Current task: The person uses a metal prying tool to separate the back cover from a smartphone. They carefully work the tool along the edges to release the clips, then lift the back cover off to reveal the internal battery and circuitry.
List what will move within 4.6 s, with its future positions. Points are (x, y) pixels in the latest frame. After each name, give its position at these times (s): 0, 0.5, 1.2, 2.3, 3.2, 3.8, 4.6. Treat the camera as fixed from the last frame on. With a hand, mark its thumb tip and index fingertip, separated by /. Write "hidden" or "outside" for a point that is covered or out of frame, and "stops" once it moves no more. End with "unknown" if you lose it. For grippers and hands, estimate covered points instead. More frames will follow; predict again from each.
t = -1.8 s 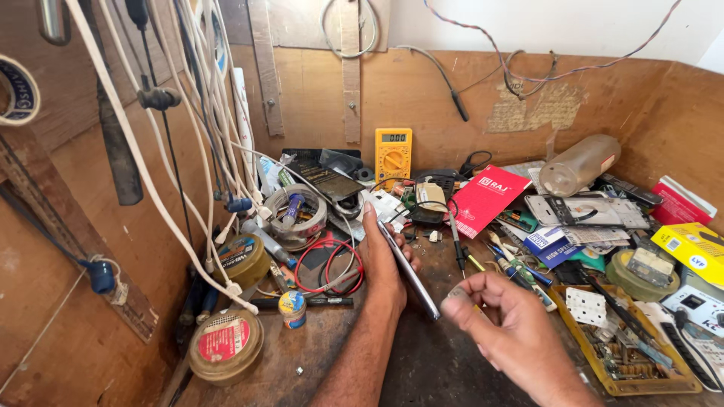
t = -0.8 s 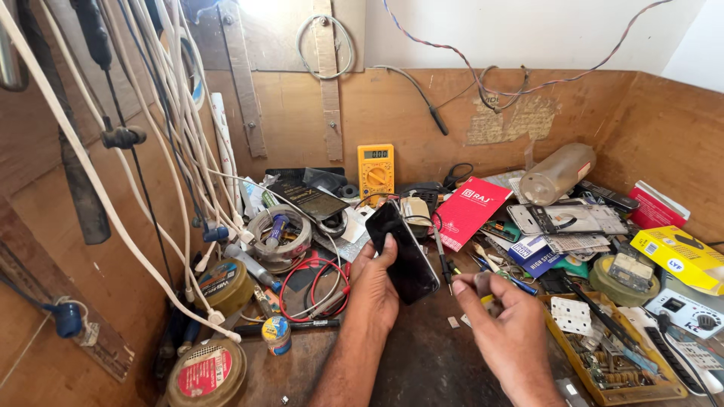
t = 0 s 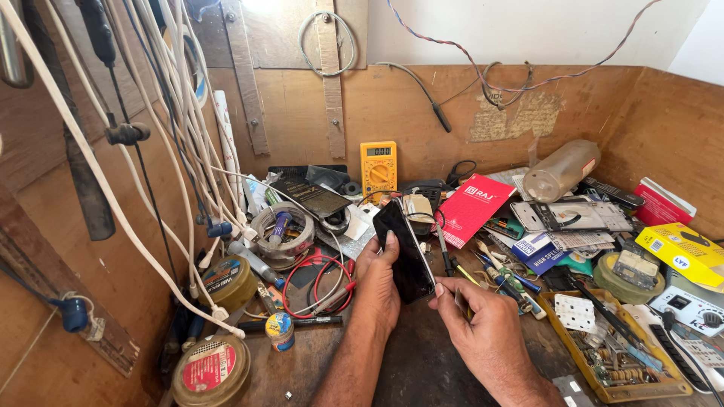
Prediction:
smartphone with black screen and silver back: (404, 252) (408, 254) (398, 253) (397, 254) (396, 252) (389, 254) (385, 254)
thin metal prying tool: (450, 295) (452, 303) (447, 282) (453, 289) (450, 284) (439, 282) (435, 284)
left hand: (391, 232)/(399, 226) (394, 230)/(404, 228) (415, 231)/(388, 222) (417, 233)/(389, 223) (415, 232)/(385, 225) (405, 225)/(379, 225) (400, 226)/(372, 223)

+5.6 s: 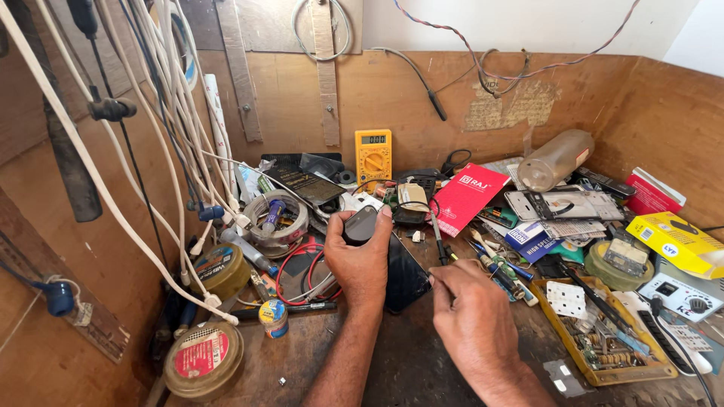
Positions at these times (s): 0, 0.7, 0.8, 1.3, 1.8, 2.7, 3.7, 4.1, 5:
thin metal prying tool: (438, 284) (440, 282) (439, 279) (440, 282) (445, 277) (432, 270) (431, 266) (439, 277) (432, 261)
right hand: (435, 282)/(435, 272) (433, 281)/(434, 269) (435, 281)/(436, 271) (439, 280)/(442, 273) (438, 274)/(436, 266) (426, 274)/(428, 266) (425, 266)/(425, 258) (425, 262)/(426, 264) (425, 260)/(427, 260)

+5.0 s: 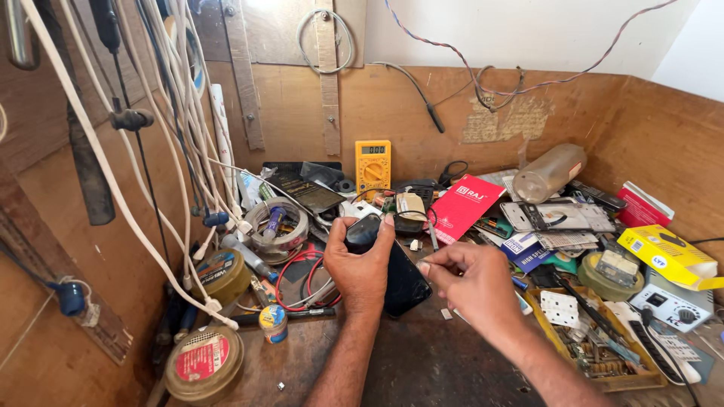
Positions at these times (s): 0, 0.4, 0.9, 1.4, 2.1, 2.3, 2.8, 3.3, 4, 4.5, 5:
thin metal prying tool: (432, 269) (437, 274) (437, 273) (436, 272) (428, 271) (423, 266) (428, 267) (412, 274) (415, 271) (419, 267) (412, 261)
left hand: (388, 219)/(369, 228) (387, 219)/(372, 225) (388, 220)/(372, 226) (388, 220)/(373, 226) (385, 220)/(370, 231) (386, 219)/(370, 232) (384, 220)/(369, 233) (362, 217)/(362, 228) stops
right hand: (425, 268)/(427, 268) (429, 276)/(429, 270) (428, 275)/(427, 269) (427, 275)/(426, 269) (421, 269)/(423, 264) (419, 272)/(420, 266) (419, 265)/(420, 264) (409, 289)/(409, 272) (413, 286)/(413, 271) (417, 275)/(417, 264) (413, 272)/(411, 259)

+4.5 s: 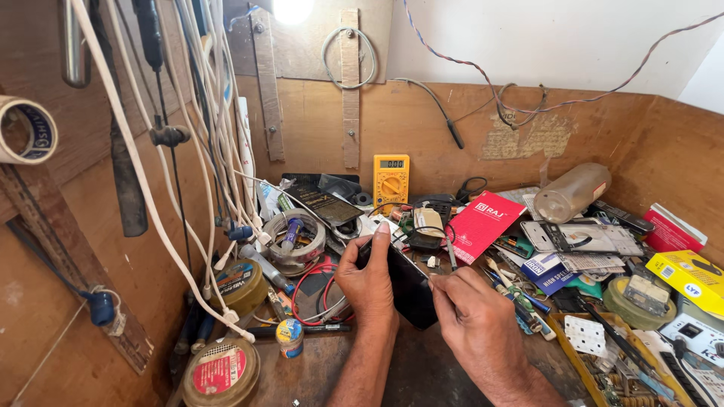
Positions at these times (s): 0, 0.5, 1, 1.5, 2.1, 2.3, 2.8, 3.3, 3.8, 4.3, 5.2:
thin metal prying tool: (438, 283) (430, 277) (428, 270) (457, 271) (492, 292) (494, 302) (484, 313) (473, 328) (474, 333) (472, 331) (469, 330)
left hand: (381, 229)/(386, 242) (376, 230)/(380, 247) (375, 229)/(381, 248) (367, 231)/(371, 240) (373, 230)/(375, 240) (377, 230)/(380, 240) (385, 233)/(389, 234) (383, 232)/(389, 233) (380, 231)/(384, 232) stops
right hand: (435, 291)/(435, 280) (431, 288)/(429, 275) (426, 281)/(424, 272) (457, 268)/(455, 265) (480, 290)/(480, 275) (480, 292)/(479, 279) (471, 304)/(472, 293) (464, 321)/(459, 301) (459, 330)/(455, 303) (455, 327)/(451, 305) (454, 325)/(447, 306)

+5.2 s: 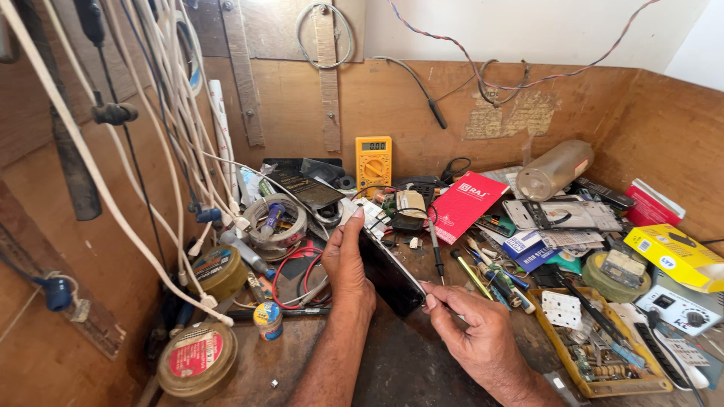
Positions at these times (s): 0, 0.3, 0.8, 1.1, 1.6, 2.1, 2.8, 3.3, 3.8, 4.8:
smartphone with black screen and silver back: (387, 271) (387, 271) (387, 269) (387, 271) (404, 258) (385, 248) (382, 247) (369, 241) stops
thin metal prying tool: (446, 309) (447, 307) (445, 306) (446, 305) (450, 291) (443, 302) (460, 249) (454, 261) (429, 266) (431, 265)
white tube with yellow-green end and blue label: (453, 305) (453, 305) (453, 305) (453, 305) (453, 305) (453, 305) (476, 270) hidden hidden hidden
left hand: (356, 214)/(361, 220) (357, 215)/(362, 219) (355, 214)/(361, 217) (355, 214)/(361, 217) (404, 221)/(392, 224) (406, 236)/(387, 222) (401, 235)/(378, 220) (386, 230)/(362, 214) (386, 227)/(355, 229) (389, 227)/(356, 234)
right hand: (431, 304)/(425, 286) (431, 303)/(426, 282) (429, 302)/(427, 284) (428, 299)/(424, 284) (436, 287)/(437, 271) (457, 284)/(455, 271) (458, 251)/(457, 245) (450, 259)/(446, 253) (427, 262)/(427, 259) (426, 263)/(426, 263)

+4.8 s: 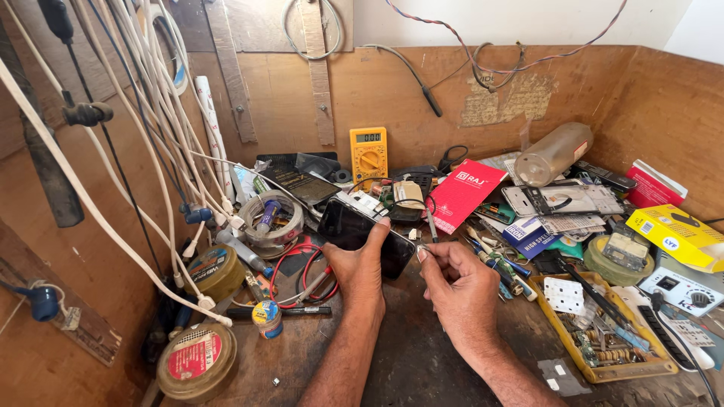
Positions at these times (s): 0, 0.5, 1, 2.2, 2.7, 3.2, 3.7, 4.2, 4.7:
thin metal prying tool: (427, 258) (426, 257) (428, 256) (432, 274) (434, 259) (442, 258) (439, 253) (424, 253) (404, 274)
left hand: (383, 220)/(350, 229) (386, 222)/(347, 231) (389, 221)/(346, 233) (383, 220)/(352, 221) (379, 225)/(360, 204) (363, 220)/(366, 212) (362, 220)/(375, 216) (358, 195)/(370, 195) (350, 198)/(370, 209)
right hand: (422, 255)/(422, 256) (421, 255)/(422, 258) (422, 253)/(422, 261) (422, 249)/(421, 251) (423, 248)/(425, 242) (444, 245)/(441, 240) (441, 247)/(440, 245) (423, 257)/(423, 248) (389, 268)/(389, 257)

